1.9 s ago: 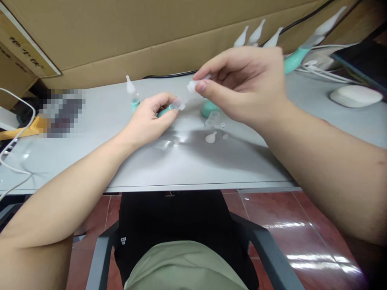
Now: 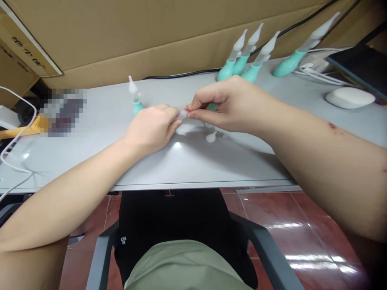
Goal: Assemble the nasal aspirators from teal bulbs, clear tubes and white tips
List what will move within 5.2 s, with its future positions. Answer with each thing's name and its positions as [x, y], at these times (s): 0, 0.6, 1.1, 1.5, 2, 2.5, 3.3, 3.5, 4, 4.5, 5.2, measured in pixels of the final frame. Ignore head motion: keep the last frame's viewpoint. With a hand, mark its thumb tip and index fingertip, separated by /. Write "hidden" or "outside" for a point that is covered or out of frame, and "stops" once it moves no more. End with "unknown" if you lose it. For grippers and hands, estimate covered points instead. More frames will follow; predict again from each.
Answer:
teal bulb with clear tube: hidden [169, 115] [170, 109] [172, 100] stops
white tip: [184, 114] [184, 102] [165, 82] [171, 80] stops
white tip: [211, 137] [211, 137] [211, 137] [211, 137] [211, 137] [209, 139] [197, 108] [197, 108] [196, 110] [198, 114] [198, 117]
small translucent valve: [225, 135] [225, 135] [225, 135] [225, 135] [225, 135] [220, 137] [204, 105] [204, 106] [203, 108] hidden hidden
left hand: [169, 122]/[170, 123] [177, 113]/[174, 114] [164, 94]/[169, 83] [169, 105]/[171, 46] [184, 128]/[209, 116] [195, 139]/[206, 142] [200, 117]/[178, 108] [200, 118]/[179, 108] [201, 122]/[181, 109] [203, 124]/[185, 111] [200, 125]/[187, 116]
right hand: [188, 114]/[192, 120] [183, 101]/[176, 105] [187, 89]/[181, 71] [214, 72]/[206, 68] [228, 114]/[236, 119] [229, 135]/[221, 141] [197, 112]/[204, 104] [191, 114]/[204, 106] [192, 114]/[203, 106] [189, 119]/[197, 107] [191, 125]/[200, 113]

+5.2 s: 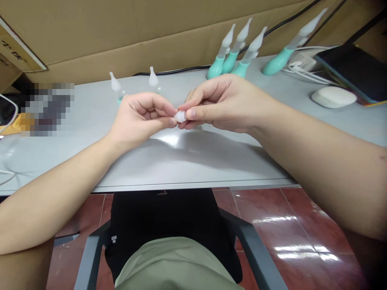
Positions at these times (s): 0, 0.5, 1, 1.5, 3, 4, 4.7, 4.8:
white tip: [180, 117] [177, 101] [177, 105] [178, 104] [181, 119] [174, 138] stops
left hand: [184, 124]/[171, 115] [185, 110]/[161, 102] [184, 114]/[161, 105] [186, 112]/[161, 104] [175, 118]/[179, 122] [182, 127]/[189, 122] [179, 127]/[187, 117] [180, 123]/[186, 116]
right hand: [173, 125]/[184, 112] [171, 107]/[186, 96] [167, 108]/[184, 105] [177, 104]/[183, 106] [210, 100]/[201, 105] unknown

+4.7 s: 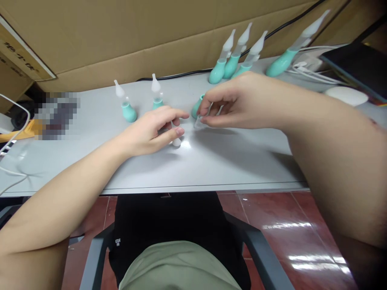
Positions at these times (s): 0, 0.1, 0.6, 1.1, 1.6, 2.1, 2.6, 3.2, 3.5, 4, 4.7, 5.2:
clear tube: [198, 122] [197, 123] [179, 107] [178, 106] [177, 108] [177, 111] [180, 107] [179, 112] [180, 113] [178, 115] [198, 77] [182, 96]
teal bulb: [197, 108] [197, 108] [197, 108] [197, 108] [197, 108] [197, 108] [197, 108] [197, 108] [197, 108] [197, 108] [197, 108] [189, 114]
left hand: [181, 131]/[190, 120] [182, 127]/[189, 119] [187, 113]/[185, 109] [190, 103]/[184, 110] [195, 110]/[182, 114] [193, 114]/[187, 120] [190, 107]/[187, 116] [185, 112]/[185, 116] [183, 113]/[186, 115] [188, 114]/[184, 115] [181, 112]/[178, 98] [182, 114]/[179, 103]
right hand: [205, 120]/[204, 122] [202, 123]/[203, 124] [173, 111]/[188, 105] [173, 113]/[184, 108] [173, 117]/[183, 111] [172, 117]/[187, 113] [173, 121]/[169, 104] [170, 125]/[175, 116] [169, 125]/[178, 117] [172, 122]/[176, 118] [194, 87]/[196, 79] [182, 105]/[184, 95]

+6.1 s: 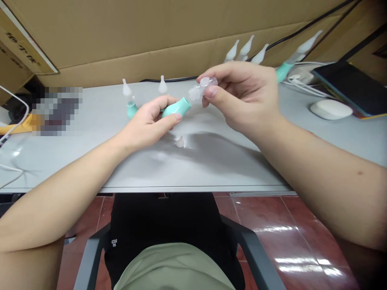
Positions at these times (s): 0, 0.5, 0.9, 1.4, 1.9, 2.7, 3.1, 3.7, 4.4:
white tip: [180, 142] [180, 142] [180, 142] [180, 142] [180, 142] [179, 143] [191, 113] [191, 111] [187, 122]
clear tube: [201, 89] [193, 100] [189, 112] [189, 117] [186, 119] [180, 114] [178, 113] [180, 116] [179, 123]
teal bulb: [176, 110] [168, 110] [167, 116] [168, 120] [167, 122] [161, 119] [159, 118] [162, 123] [165, 128]
left hand: [178, 118]/[181, 113] [191, 110]/[179, 111] [193, 123]/[179, 119] [183, 125]/[181, 120] [182, 127]/[184, 121] [177, 122]/[175, 118] [180, 121]/[179, 118] [180, 123]/[180, 126] [175, 128]/[173, 135]
right hand: [203, 94]/[195, 87] [181, 111]/[190, 104] [180, 129]/[195, 116] [179, 134]/[193, 122] [186, 127]/[192, 127] [178, 147]/[179, 140] [181, 122]/[186, 116] [178, 125]/[191, 111] [177, 129]/[187, 123]

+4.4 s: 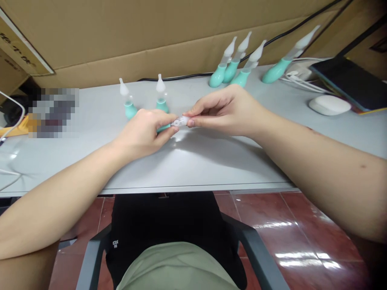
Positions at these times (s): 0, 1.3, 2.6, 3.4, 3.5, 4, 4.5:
white tip: [185, 121] [209, 77] hidden [205, 78] stops
clear tube: [178, 122] [201, 89] hidden [200, 89] stops
teal bulb: [163, 127] [192, 103] stops
teal bulb: [131, 110] [131, 110] [132, 113] [139, 124] stops
clear tube: [128, 98] [128, 98] [125, 100] [139, 107] [137, 105] [132, 108] [129, 111]
white tip: [123, 89] hidden [119, 90] [136, 96] [132, 93] [124, 96] [117, 100]
left hand: [173, 127]/[172, 135] [149, 86]/[146, 88] [133, 116]/[124, 100] [147, 111]/[145, 108] [147, 107]/[142, 108] [136, 108]/[131, 111] [136, 102]/[129, 111]
right hand: [175, 129]/[185, 123] [187, 87]/[200, 83] [174, 118]/[166, 104] [131, 126]/[146, 126] [130, 124]/[144, 126] [130, 131]/[137, 130] [130, 127]/[142, 127]

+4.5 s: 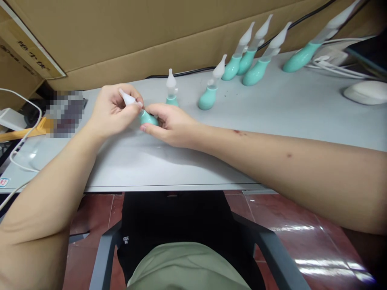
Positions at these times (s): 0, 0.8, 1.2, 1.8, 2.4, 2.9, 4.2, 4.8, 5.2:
teal bulb: [149, 120] [152, 119] [151, 118] [150, 127] [142, 149] [141, 152] stops
clear tube: [138, 109] [143, 110] [142, 109] [138, 103] [138, 104] [146, 108] [145, 123] [143, 128] [143, 124]
white tip: [127, 98] [130, 96] [130, 96] [129, 92] [125, 92] [132, 104] [137, 106] [139, 113] hidden
left hand: [146, 100]/[139, 109] [149, 94]/[133, 116] [154, 92]/[128, 114] [144, 83]/[129, 108] [140, 93]/[131, 107] [153, 113]/[143, 111] [150, 102]/[135, 113] [142, 122]/[141, 121] [145, 111]/[136, 94]
right hand: [139, 125]/[152, 124] [140, 123]/[151, 126] [141, 126]/[149, 126] [142, 131]/[144, 129] [138, 157]/[133, 150] [139, 122]/[143, 111] [139, 131]/[143, 130] [140, 137]/[142, 128] [137, 136]/[147, 121]

